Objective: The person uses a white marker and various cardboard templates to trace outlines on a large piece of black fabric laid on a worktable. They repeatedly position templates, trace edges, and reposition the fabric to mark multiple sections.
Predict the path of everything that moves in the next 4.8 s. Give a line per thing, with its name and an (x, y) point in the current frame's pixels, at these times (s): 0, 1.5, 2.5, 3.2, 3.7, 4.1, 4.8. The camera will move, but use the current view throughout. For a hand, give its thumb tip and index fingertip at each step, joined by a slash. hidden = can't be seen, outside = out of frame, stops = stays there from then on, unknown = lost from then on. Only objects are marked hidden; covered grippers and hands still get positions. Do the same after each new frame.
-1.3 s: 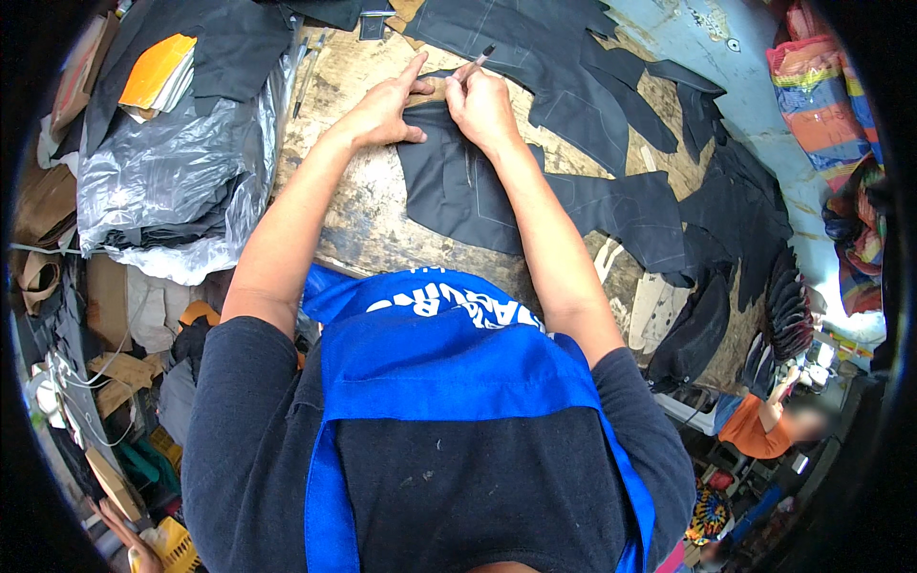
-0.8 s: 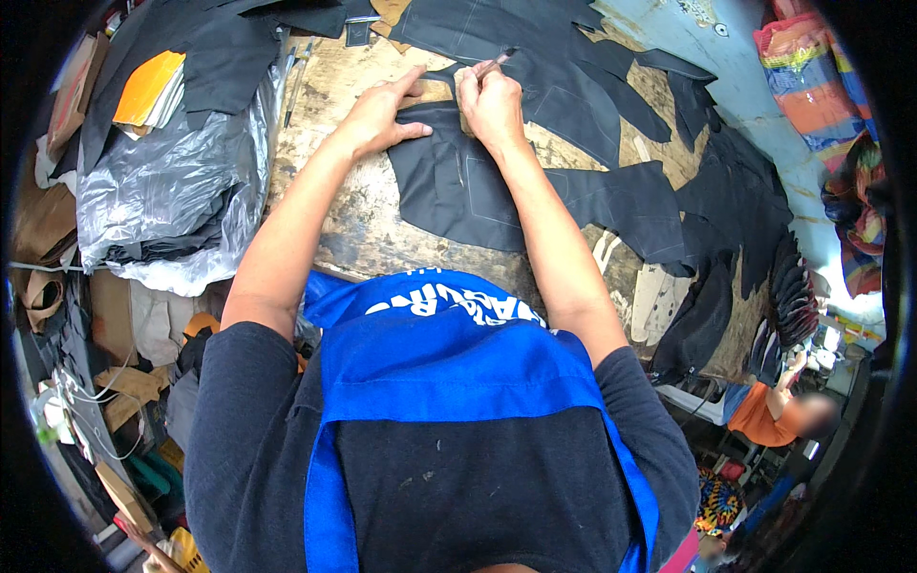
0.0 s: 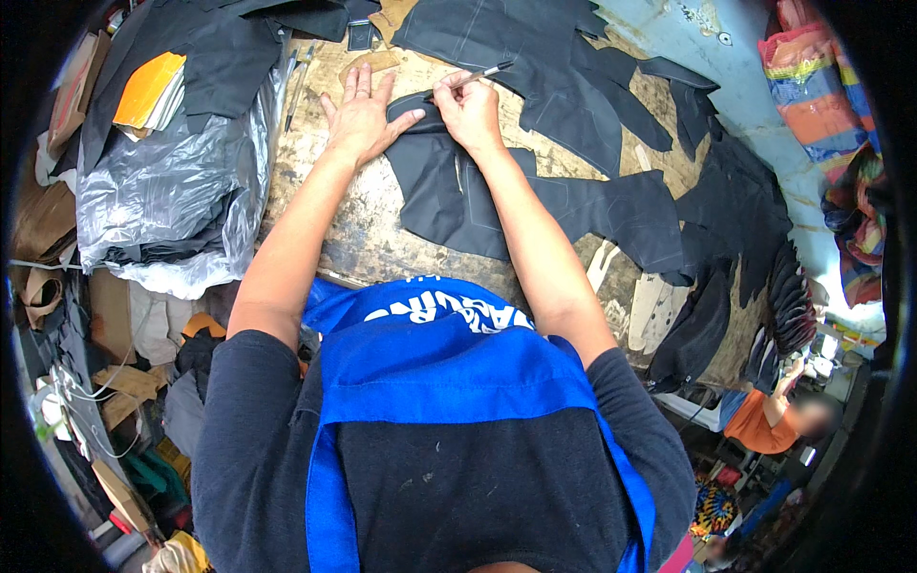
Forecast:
marking pen: (483, 73) (412, 177) (654, 317) (526, 100) (615, 18) (620, 12) (604, 275)
long narrow black fabric piece: (480, 201) (534, 204) (523, 207) stops
wide jagged black fabric piece: (530, 54) (530, 54) (530, 54) (505, 36) (536, 8) (513, 6) (545, 69)
small curved cardboard template: (371, 64) (330, 150) (633, 308) (639, 317) stops
wide tan cardboard pattern pieces: (394, 14) (394, 14) (394, 14) outside outside outside (353, 36)
left hand: (419, 113)/(390, 74) (323, 180)/(305, 155) (407, 99)/(401, 95) (400, 11)/(383, 21) outside outside (415, 133)/(388, 110)
right hand: (436, 85)/(435, 89) (395, 167)/(401, 147) (643, 303)/(657, 295) (521, 94)/(528, 77) (609, 20)/(613, 21) (617, 9)/(626, 10) (616, 249)/(628, 247)

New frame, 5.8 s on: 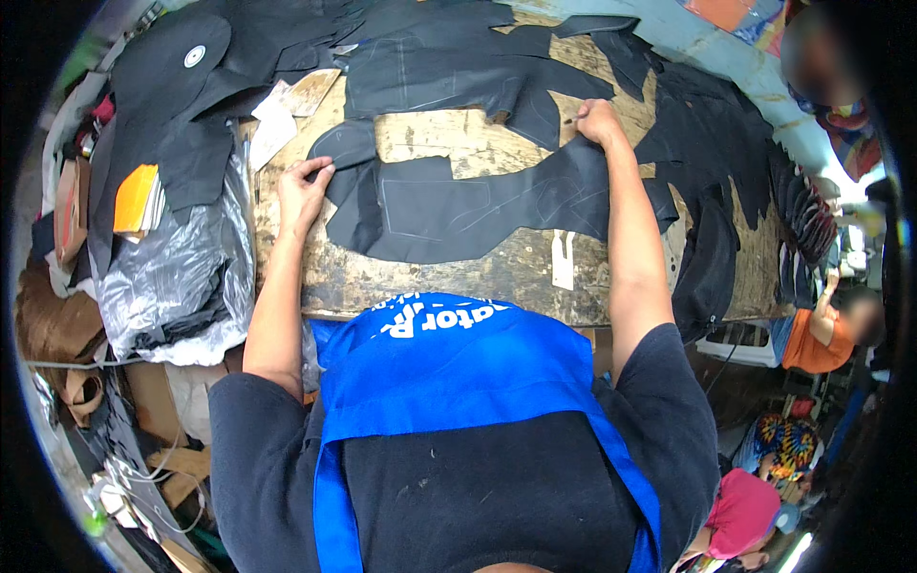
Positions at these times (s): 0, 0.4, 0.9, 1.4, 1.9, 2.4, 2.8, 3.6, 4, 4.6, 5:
marking pen: (576, 119) (550, 197) (587, 161) (427, 219) (433, 110) (437, 186) (457, 161) (422, 175) (403, 134) (399, 103) (406, 99)
long narrow black fabric piece: (466, 208) (466, 214) (513, 200) (528, 192) (543, 186) (522, 193) stops
straight cardboard strip template: (570, 109) (568, 161) (483, 167) (398, 180) stops
left hand: (327, 168)/(325, 159) (338, 158)/(340, 150) (403, 167)/(389, 134) (396, 177)/(389, 152) (403, 206)/(397, 168) (407, 200)/(395, 160) (409, 202)/(394, 158) (411, 236)/(394, 159) (410, 212)/(378, 156) (409, 214)/(395, 160) (408, 213)/(394, 158)
right hand: (576, 123)/(583, 115) (563, 171)/(568, 163) (581, 142)/(584, 134) (424, 207)/(417, 200) (420, 115)/(428, 107) (418, 163)/(416, 156) (431, 162)/(423, 152) (400, 194)/(408, 193) (384, 156)/(392, 153) (378, 123)/(383, 122) (378, 121)/(383, 124)

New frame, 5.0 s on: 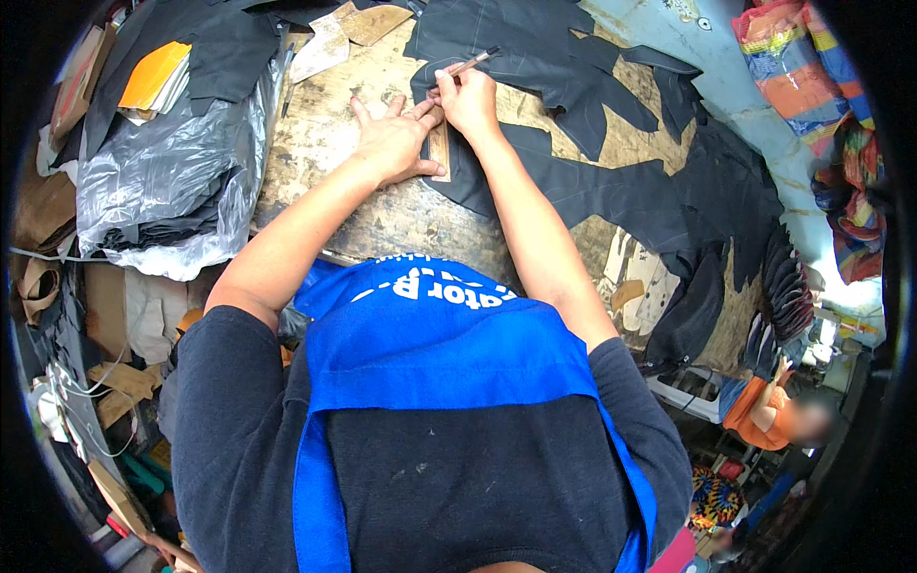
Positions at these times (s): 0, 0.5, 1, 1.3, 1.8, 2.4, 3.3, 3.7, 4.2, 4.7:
marking pen: (470, 63) (457, 83) (489, 170) (478, 171) (490, 108) (477, 93) (536, 217) (612, 193) (624, 217) (652, 249)
long narrow black fabric piece: (573, 189) (573, 189) (573, 189) (573, 189) (573, 189) (573, 189) (593, 198) (629, 175) stops
wide jagged black fabric piece: (530, 50) (530, 50) (530, 50) (530, 50) (530, 50) (530, 50) (530, 50) (530, 50) (549, 47) (502, 116)
straight cardboard strip template: (438, 139) (437, 138) (438, 133) (437, 133) (436, 138) (445, 143) (463, 154) (602, 145) (612, 174) (659, 211)
right hand: (435, 74)/(438, 79) (443, 88)/(449, 89) (449, 173)/(452, 176) (449, 175)/(452, 182) (460, 106)/(460, 113) (445, 99)/(448, 102) (504, 176)/(505, 162) (608, 156)/(604, 157) (629, 179)/(622, 182) (667, 218)/(658, 218)

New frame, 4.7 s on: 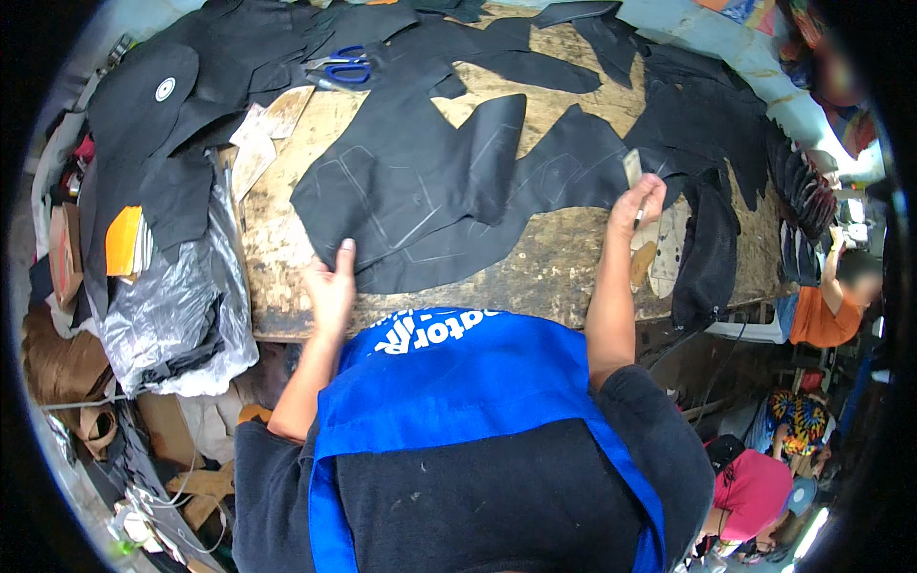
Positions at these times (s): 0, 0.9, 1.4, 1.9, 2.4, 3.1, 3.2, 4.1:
marking pen: (640, 211) (553, 152) (573, 208) (472, 207) (506, 212) (454, 201) (433, 212) (507, 186)
wide jagged black fabric piece: (408, 165) (396, 205) (405, 197) (380, 198) stops
straight cardboard strip template: (633, 169) (508, 146) (528, 199) (431, 217) (435, 220) (415, 230) (437, 223) (435, 224)
left hand: (352, 239)/(347, 227) (308, 268)/(301, 251) (294, 233)/(279, 212) (475, 313)/(476, 282) (481, 299)/(463, 245) (485, 309)/(468, 246) (483, 310)/(468, 249) (479, 304)/(463, 234)
right hand: (643, 173)/(636, 175) (514, 139)/(549, 132) (547, 189)/(562, 185) (449, 193)/(460, 181) (484, 209)/(487, 194) (419, 219)/(417, 217) (403, 233)/(409, 236) (476, 190)/(482, 194)

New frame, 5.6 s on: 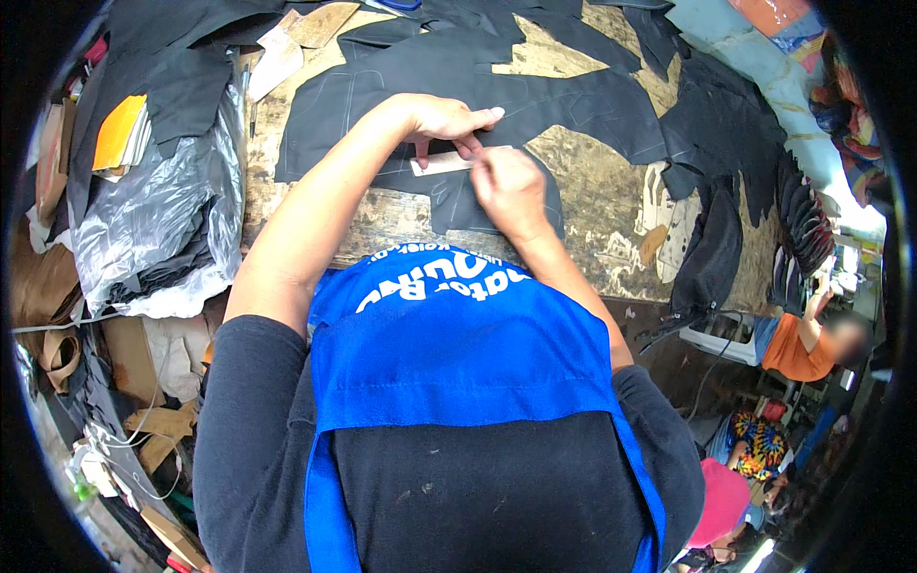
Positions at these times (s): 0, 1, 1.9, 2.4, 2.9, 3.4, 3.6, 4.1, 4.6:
marking pen: (484, 160) (453, 144) (557, 144) (562, 155) (486, 164) (482, 160) (506, 173) (529, 181) (473, 135)
straight cardboard strip template: (449, 162) (463, 158) (461, 164) (460, 167) (424, 198) (422, 198) (456, 200) (454, 143) (448, 88)
left hand: (504, 114)/(484, 128) (503, 243)/(487, 191) unknown
right hand: (479, 165)/(482, 160) (425, 163)/(427, 160) (523, 137)/(523, 142) (526, 139)/(521, 140) (446, 162)/(448, 163) (447, 160)/(446, 160) (467, 169)/(463, 163) (480, 150)/(484, 135) (469, 107)/(461, 86)

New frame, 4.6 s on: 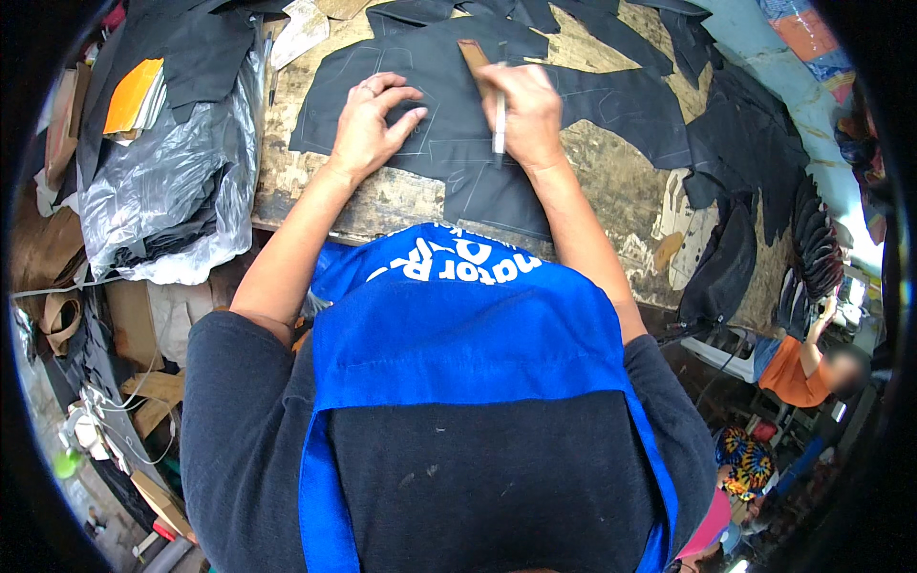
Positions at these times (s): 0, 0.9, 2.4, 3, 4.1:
marking pen: (500, 122) (533, 158) (507, 95) (469, 24) (511, 116)
straight cardboard strip template: (479, 72) (449, 90) stops
left hand: (418, 113)/(413, 95) (454, 111)/(445, 62) (452, 144)/(447, 74) (457, 127)/(448, 66) (451, 129)/(448, 69)
right hand: (498, 92)/(491, 71) (489, 139)/(489, 133) (468, 97)/(468, 102) (443, 40)/(453, 42) (474, 121)/(480, 124)

